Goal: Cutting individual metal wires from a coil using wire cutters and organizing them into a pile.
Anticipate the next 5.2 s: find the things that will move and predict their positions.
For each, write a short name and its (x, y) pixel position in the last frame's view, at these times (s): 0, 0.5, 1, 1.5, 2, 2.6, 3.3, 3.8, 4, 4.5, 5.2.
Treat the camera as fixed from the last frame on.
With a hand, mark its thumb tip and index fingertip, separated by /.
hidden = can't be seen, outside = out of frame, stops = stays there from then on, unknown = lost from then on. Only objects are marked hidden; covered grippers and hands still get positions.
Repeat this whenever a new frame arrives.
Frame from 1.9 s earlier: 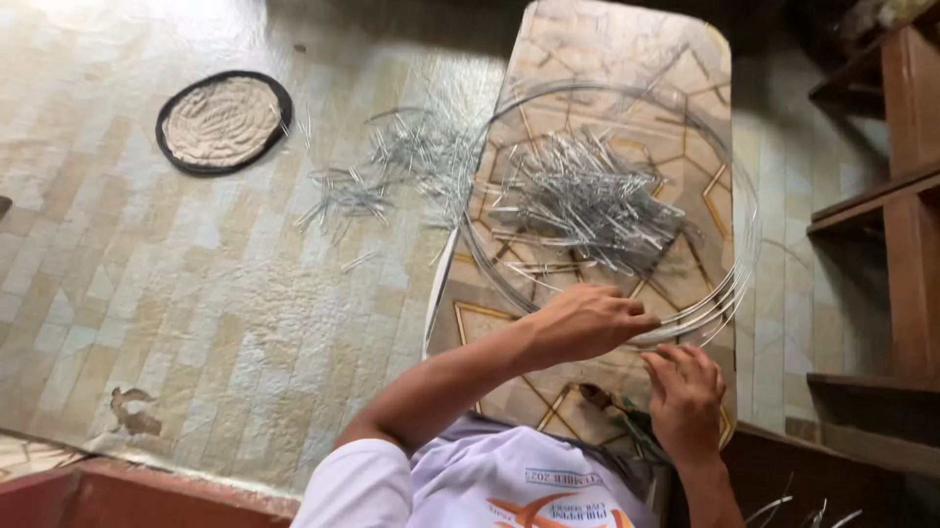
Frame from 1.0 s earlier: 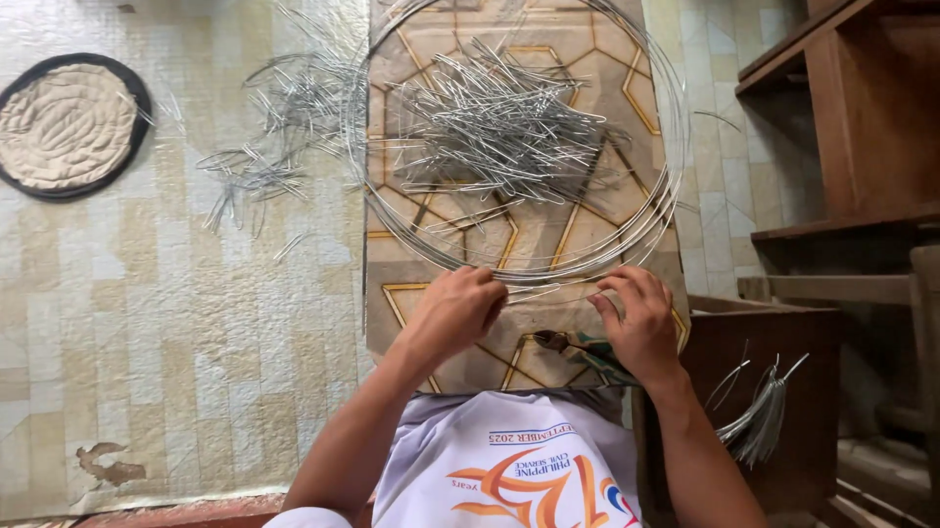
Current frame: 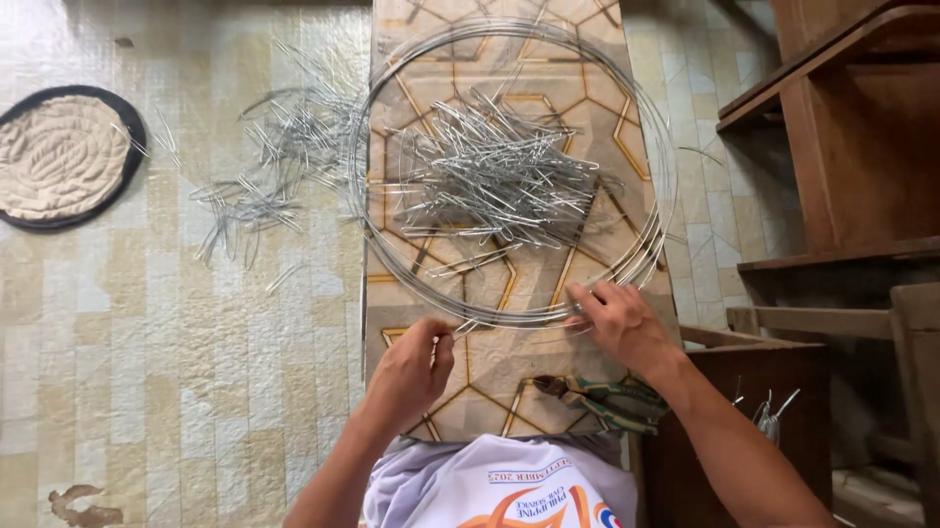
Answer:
coil of silver wire: (513, 173) (525, 185) (537, 192) (525, 189) (535, 198) (535, 203) (549, 197) (541, 200) (536, 200) (536, 200) (522, 187)
short bent wire piece: (457, 331) (440, 311) (394, 135) (459, 129) (451, 122) (334, 250) (430, 295) (457, 260) (473, 255) (482, 268) (469, 262)
left hand: (447, 341)/(449, 336) (431, 303)/(441, 307) (396, 135)/(405, 143) (475, 139)/(479, 150) (463, 142)/(465, 132) (289, 201)/(332, 197) (414, 267)/(436, 271) (435, 225)/(452, 218) (439, 230)/(460, 210) (439, 233)/(461, 221) (441, 237)/(461, 237)
right hand: (566, 321)/(569, 286) (548, 337)/(565, 331) (525, 343)/(545, 344) (510, 342)/(526, 335) (483, 335)/(499, 334) (460, 340)/(455, 330) (498, 321)/(493, 311) (516, 301)/(514, 294) (520, 296)/(519, 288) (512, 294)/(517, 284) (501, 295)/(502, 291)

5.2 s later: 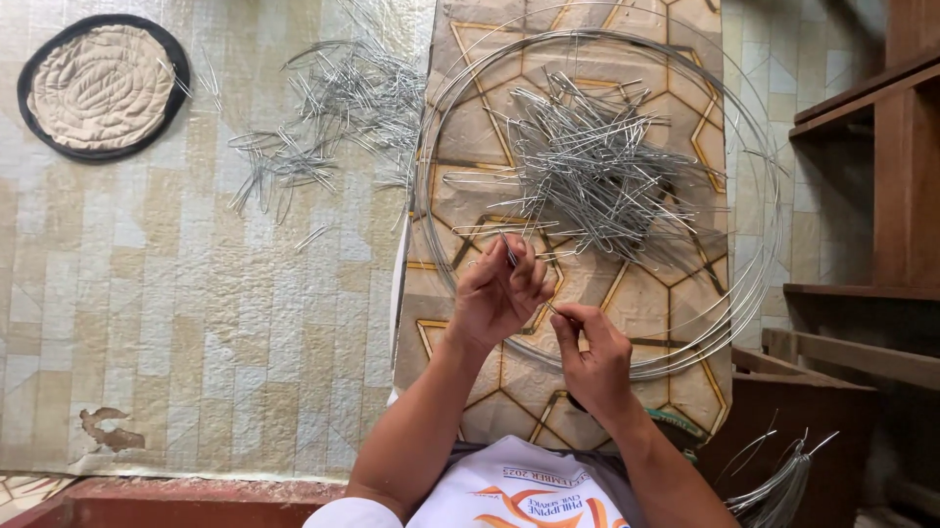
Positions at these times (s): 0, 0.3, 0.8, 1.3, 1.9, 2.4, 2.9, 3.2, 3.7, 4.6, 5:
coil of silver wire: (596, 202) (595, 202) (594, 202) (594, 203) (593, 210) (602, 221) (605, 222) (604, 217) (604, 214) stops
green-handled wire cutters: (640, 415) (640, 415) (640, 415) (640, 415) (640, 415) (640, 415) (640, 415) (640, 415) (640, 415) (612, 408) (603, 437)
short bent wire piece: (526, 276) (526, 274) (524, 273) (529, 281) (515, 293) (500, 304) (492, 325) (495, 335) hidden hidden hidden
left hand: (499, 244)/(521, 248) (499, 243)/(520, 249) (498, 241)/(519, 254) (501, 241)/(513, 268) (480, 247)/(497, 282) (453, 252)/(471, 288) (448, 279)/(477, 305) (492, 319)/(488, 289) (530, 369)/(537, 368) (546, 363)/(539, 354) (548, 356)/(543, 354)
right hand: (554, 315)/(556, 311) (554, 313)/(553, 309) (556, 313)/(551, 308) (557, 311)/(554, 309) (544, 324)/(540, 324) (538, 352)/(543, 332) (543, 351)/(542, 354) (553, 353)/(550, 357) (559, 367)/(555, 371) (629, 448)/(644, 421) (624, 453)/(617, 472)

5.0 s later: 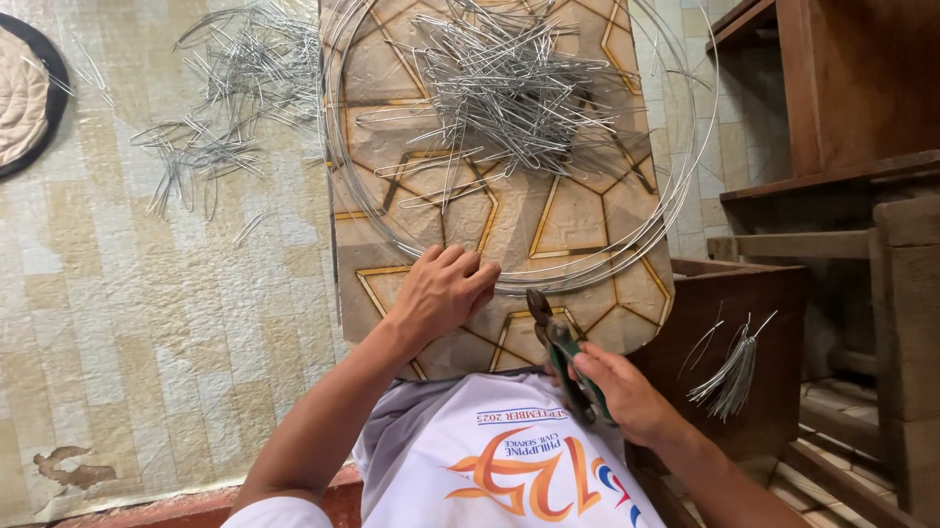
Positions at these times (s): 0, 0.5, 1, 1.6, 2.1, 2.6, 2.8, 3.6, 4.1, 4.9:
coil of silver wire: (514, 120) (510, 120) (508, 121) (517, 118) (523, 112) (533, 107) (527, 107) (515, 122) (516, 124) (536, 127)
green-handled wire cutters: (564, 353) (556, 345) (548, 332) (549, 327) (539, 327) (525, 324) (526, 324) (563, 342) (543, 329) (547, 335)
left hand: (492, 279)/(486, 277) (501, 284)/(495, 278) (507, 289)/(497, 279) (505, 293)/(496, 285) (502, 287)/(500, 288) (503, 287)/(506, 286) (504, 287)/(502, 288) (507, 289)/(496, 288) (504, 288)/(495, 281) (499, 288)/(506, 281)
right hand: (579, 357)/(576, 376) (569, 349)/(571, 371) (556, 335)/(551, 357) (535, 351)/(554, 329) (534, 368)/(547, 338) (527, 348)/(544, 352) (530, 347)/(547, 353) (559, 373)/(565, 373) (555, 342)/(557, 301) (550, 288)/(537, 280)

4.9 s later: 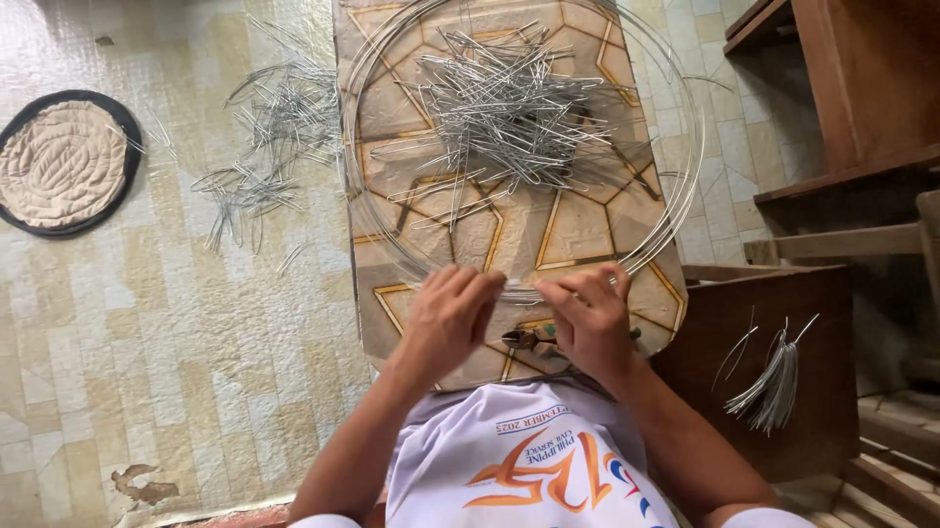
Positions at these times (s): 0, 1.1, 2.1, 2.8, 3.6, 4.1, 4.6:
left hand: (497, 294)/(504, 288) (508, 111)/(514, 90) (317, 194)/(316, 168) (339, 192)/(339, 188) (489, 297)/(505, 296) (475, 254)/(484, 239) (487, 260)/(499, 261)
right hand: (549, 293)/(536, 286) (539, 291)/(534, 287) (522, 309)/(530, 293) (522, 309)/(532, 292) (514, 313)/(516, 279) (530, 293)/(532, 288) (528, 291)/(534, 285)

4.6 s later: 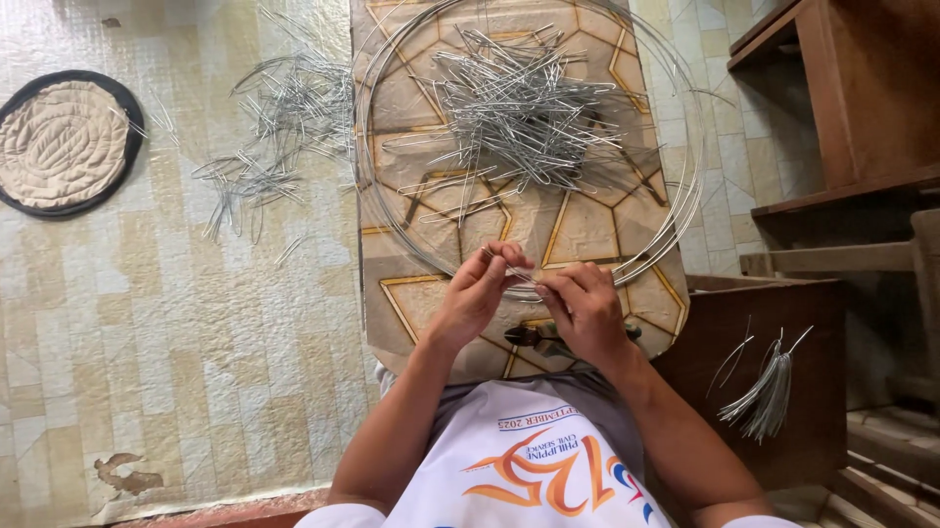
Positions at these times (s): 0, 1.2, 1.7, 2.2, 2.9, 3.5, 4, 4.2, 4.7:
short bent wire piece: (508, 268) (517, 278) (464, 258) (477, 259) (498, 272) stops
left hand: (498, 257)/(509, 258) (529, 279)/(537, 271) (446, 250)/(457, 251) (456, 252)/(468, 258) (522, 282)/(518, 275) (524, 278)/(517, 271) stops
right hand: (537, 289)/(543, 283) (546, 290)/(558, 276) (548, 274)/(547, 263) (543, 273)/(540, 269) stops

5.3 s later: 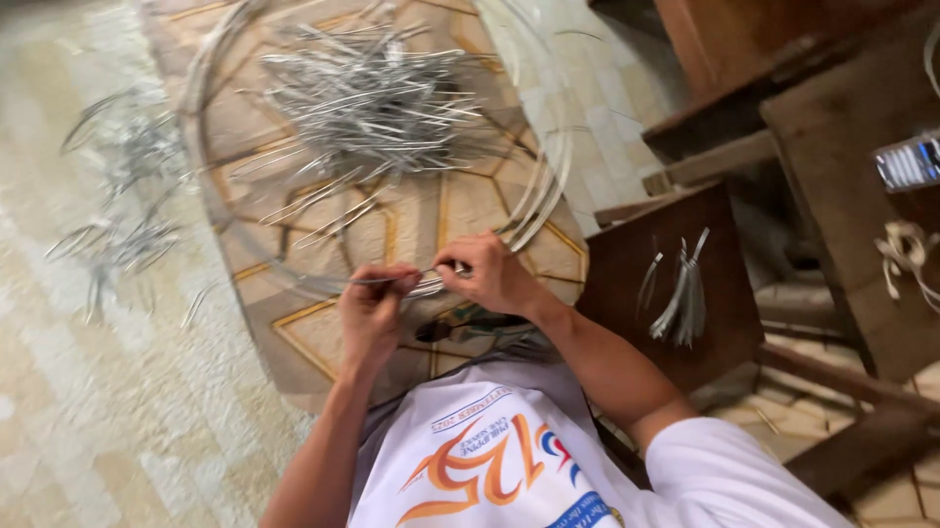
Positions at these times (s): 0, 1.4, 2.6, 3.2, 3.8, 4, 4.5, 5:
coil of silver wire: (376, 123) (405, 123) (370, 130) (370, 133) (375, 129) (377, 129) (370, 133) (372, 136)
short bent wire piece: (385, 279) (325, 273) (413, 251) (415, 242) (434, 236) (435, 236) (427, 227) (409, 219)
left hand: (410, 278)/(405, 277) (310, 258)/(316, 247) (427, 260)/(418, 260) (424, 261)/(415, 273) (432, 264)/(420, 270) (434, 262)/(421, 270) (430, 259)/(423, 262) (397, 252)/(407, 249)
right hand: (435, 267)/(432, 265) (447, 262)/(445, 265) (397, 279)/(472, 224) (415, 255)/(453, 220) (442, 237)/(454, 231) (442, 235)/(453, 230) (435, 233)/(446, 224) (494, 188)/(498, 186)

